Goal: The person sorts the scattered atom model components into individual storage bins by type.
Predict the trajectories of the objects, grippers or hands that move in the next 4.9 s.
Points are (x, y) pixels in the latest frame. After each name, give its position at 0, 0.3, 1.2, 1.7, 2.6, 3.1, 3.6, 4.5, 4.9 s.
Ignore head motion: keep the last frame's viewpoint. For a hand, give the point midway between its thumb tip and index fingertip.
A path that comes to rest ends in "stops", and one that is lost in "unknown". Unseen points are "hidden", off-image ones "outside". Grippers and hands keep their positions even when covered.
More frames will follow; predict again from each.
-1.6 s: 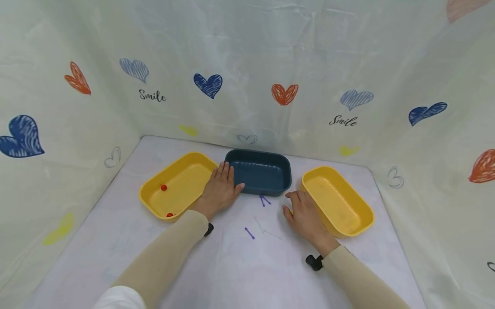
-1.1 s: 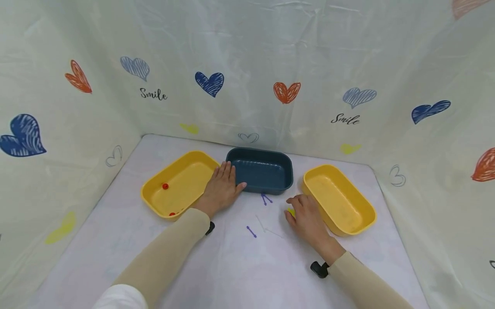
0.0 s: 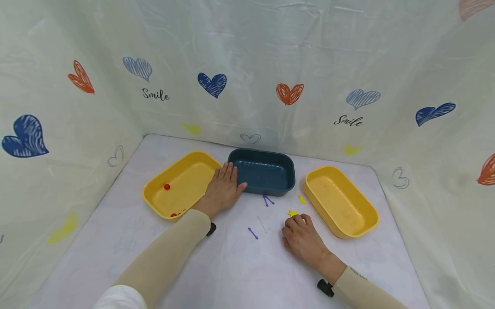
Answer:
thin white bond stick: (276, 233) (276, 231) (278, 195) (267, 174) (256, 170) (256, 175) (258, 177) (266, 186) (266, 186)
right hand: (284, 237) (286, 235) (288, 194) (277, 173) (263, 170) (264, 168) (267, 170) (268, 210) (260, 226)

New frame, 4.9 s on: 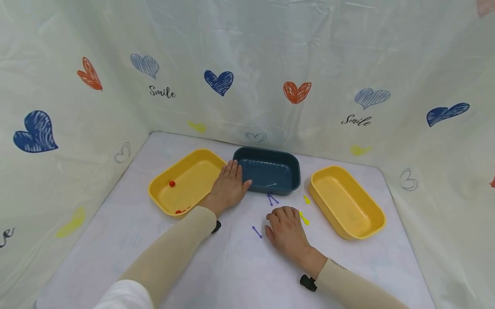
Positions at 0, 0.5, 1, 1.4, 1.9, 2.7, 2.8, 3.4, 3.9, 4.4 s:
short purple bond stick: (257, 232) (258, 230) (260, 228) (259, 232) (261, 222) (275, 184) (274, 179) (266, 172) (265, 170) (267, 168)
right hand: (265, 225) (260, 235) (262, 233) (262, 234) (265, 223) (280, 187) (280, 180) (271, 173) stops

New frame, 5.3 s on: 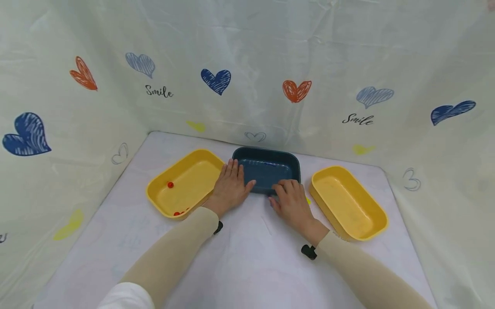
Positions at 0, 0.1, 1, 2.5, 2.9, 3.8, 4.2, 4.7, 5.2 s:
thin white bond stick: (266, 224) (266, 224) (266, 224) (274, 226) (274, 223) (277, 180) (273, 172) (268, 173) (265, 169)
right hand: (270, 194) (270, 200) (268, 228) (281, 227) (280, 222) (285, 181) (280, 173) (275, 174) (270, 170)

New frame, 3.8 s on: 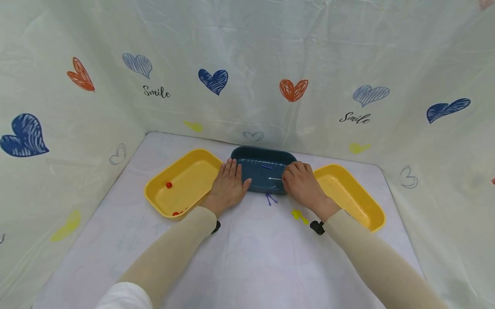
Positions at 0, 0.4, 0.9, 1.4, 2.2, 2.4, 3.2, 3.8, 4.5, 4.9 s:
thin white bond stick: (275, 179) (271, 171) (266, 173) (263, 169) stops
right hand: (283, 180) (278, 173) (273, 173) (269, 169) (269, 167) (271, 166) (277, 190) (272, 205) (277, 203) (276, 205)

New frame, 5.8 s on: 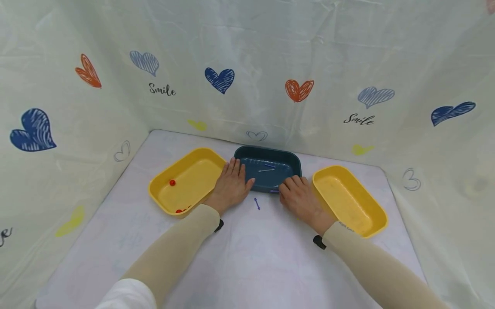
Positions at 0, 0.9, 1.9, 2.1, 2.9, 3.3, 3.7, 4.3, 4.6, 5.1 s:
short purple bond stick: (275, 191) (273, 176) (272, 172) (272, 173) (272, 181) stops
short purple bond stick: (257, 203) (257, 203) (257, 203) (257, 203) (257, 203) (257, 203) (256, 204) (258, 208) (264, 197) (270, 188)
right hand: (281, 193) (279, 176) (275, 169) (276, 168) (259, 199) (256, 207) (259, 206) (262, 207) (268, 198) (274, 188)

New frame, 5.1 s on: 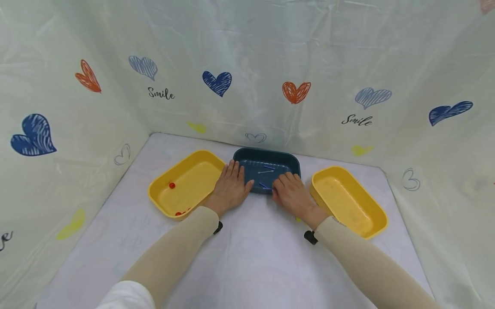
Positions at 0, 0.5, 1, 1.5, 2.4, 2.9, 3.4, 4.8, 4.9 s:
short purple bond stick: (268, 190) (269, 179) (268, 175) (266, 176) (270, 166) stops
right hand: (273, 190) (275, 179) (273, 175) (271, 173) (273, 172) (279, 174) (317, 189) (367, 224) (366, 224)

